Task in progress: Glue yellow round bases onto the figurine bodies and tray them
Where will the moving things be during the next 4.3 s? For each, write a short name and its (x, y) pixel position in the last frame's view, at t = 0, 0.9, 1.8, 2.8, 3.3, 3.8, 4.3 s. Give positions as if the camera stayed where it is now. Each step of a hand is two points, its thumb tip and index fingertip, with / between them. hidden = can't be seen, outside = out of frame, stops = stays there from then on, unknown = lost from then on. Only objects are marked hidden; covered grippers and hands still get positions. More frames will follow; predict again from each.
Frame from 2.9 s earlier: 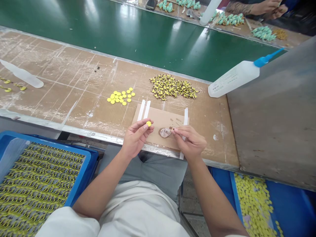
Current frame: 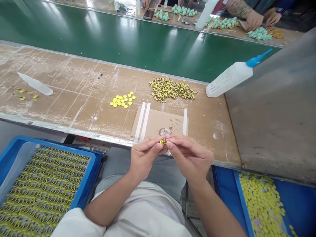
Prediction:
yellow round base: (162, 142) (160, 150) (161, 175) (165, 177) (159, 171) (160, 174) (157, 172)
yellow and black figurine body: (165, 141) (163, 149) (163, 169) (165, 168) (160, 163) stops
left hand: (162, 145)/(163, 138) (165, 154)/(164, 145) (172, 187)/(165, 160) (175, 188)/(159, 145) (170, 183)/(145, 131) (169, 185)/(147, 128) (163, 184)/(150, 127)
right hand: (169, 143)/(171, 143) (169, 150)/(172, 145) (171, 174)/(175, 165) (172, 174)/(171, 165) (168, 168)/(172, 153) (172, 173)/(171, 176) (172, 177)/(176, 155)

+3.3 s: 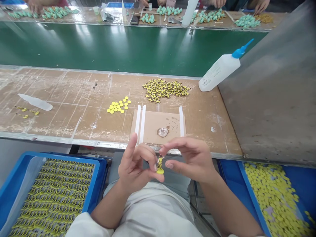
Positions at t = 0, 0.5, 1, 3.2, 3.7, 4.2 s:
yellow round base: (160, 171) (161, 173) (159, 172) (97, 122) stops
yellow and black figurine body: (160, 163) (162, 164) (161, 164) (96, 119) stops
left hand: (166, 181)/(136, 135) (166, 183)/(139, 132) (160, 183)/(143, 130) unknown
right hand: (164, 167)/(165, 152) (167, 172)/(166, 175) (167, 175)/(170, 154) (108, 109)/(108, 107) (116, 109)/(114, 107) (111, 110)/(112, 108)

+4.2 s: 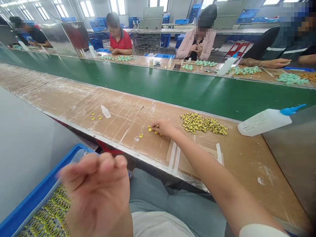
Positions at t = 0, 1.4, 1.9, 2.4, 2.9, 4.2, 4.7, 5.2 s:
yellow round base: (156, 132) (172, 160) (192, 169) (179, 156) (180, 157) (189, 152) stops
yellow and black figurine body: hidden hidden hidden hidden (213, 130) (208, 161) (210, 160) (207, 161)
right hand: (152, 129)/(153, 127) (178, 163)/(174, 161) (199, 176)/(198, 175) (203, 130)/(207, 129) (211, 127)/(210, 128) (209, 163)/(209, 160) (211, 161)/(213, 160) (210, 162)/(208, 161)

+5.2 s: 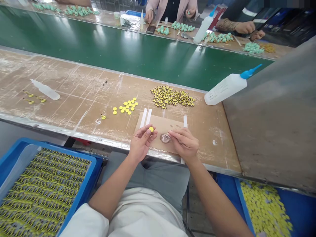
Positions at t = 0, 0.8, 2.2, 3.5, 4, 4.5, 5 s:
yellow round base: (151, 129) (155, 136) (163, 145) (162, 147) (166, 161) (170, 173) (172, 176)
yellow and black figurine body: (168, 134) (175, 136) (167, 146) (164, 144) (168, 157) (169, 167) (170, 170)
left hand: (151, 130)/(150, 125) (155, 138)/(154, 132) (163, 147)/(162, 140) (163, 150)/(160, 142) (168, 165)/(165, 157) (173, 179)/(165, 158) (176, 185)/(160, 153)
right hand: (171, 135)/(169, 134) (179, 137)/(183, 135) (172, 146)/(174, 145) (166, 146)/(171, 144) (169, 156)/(174, 152) (170, 167)/(172, 159) (170, 171)/(172, 162)

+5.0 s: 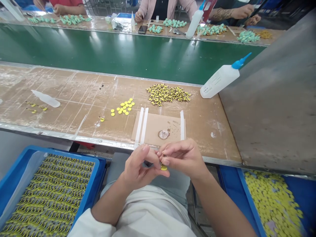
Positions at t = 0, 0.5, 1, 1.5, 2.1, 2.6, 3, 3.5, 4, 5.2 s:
yellow round base: (164, 168) (164, 168) (159, 167) (160, 168) (160, 167) (162, 169) (156, 163) (158, 168) (156, 150) (90, 173)
yellow and black figurine body: (162, 163) (162, 163) (159, 159) (160, 159) (161, 159) (162, 160) (157, 155) (158, 162) (159, 149) (93, 171)
left hand: (170, 176)/(148, 146) (169, 177)/(148, 142) (165, 178)/(143, 135) (164, 179)/(150, 142) (163, 175)/(150, 143) (165, 177)/(149, 137) (159, 170)/(144, 136) (162, 175)/(144, 136) (157, 155)/(136, 136) (96, 178)/(72, 166)
right hand: (163, 164)/(165, 155) (162, 163)/(162, 155) (165, 170)/(166, 170) (166, 168)/(166, 172) (170, 167)/(169, 175) (170, 168)/(171, 178) (164, 168)/(167, 160) (159, 159)/(159, 156) (160, 149)/(163, 147) (93, 172)/(103, 160)

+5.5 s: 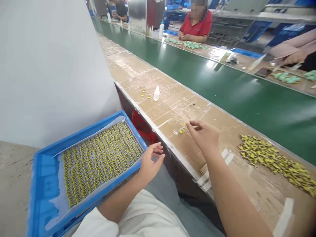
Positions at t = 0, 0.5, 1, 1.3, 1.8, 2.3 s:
yellow round base: (187, 126) (180, 122) stops
yellow and black figurine body: (188, 124) (182, 120) stops
right hand: (188, 125)/(189, 124) (182, 122)/(183, 121) (238, 140)/(237, 138) (243, 154)/(248, 154) (244, 154)/(241, 153) (248, 159)/(247, 159)

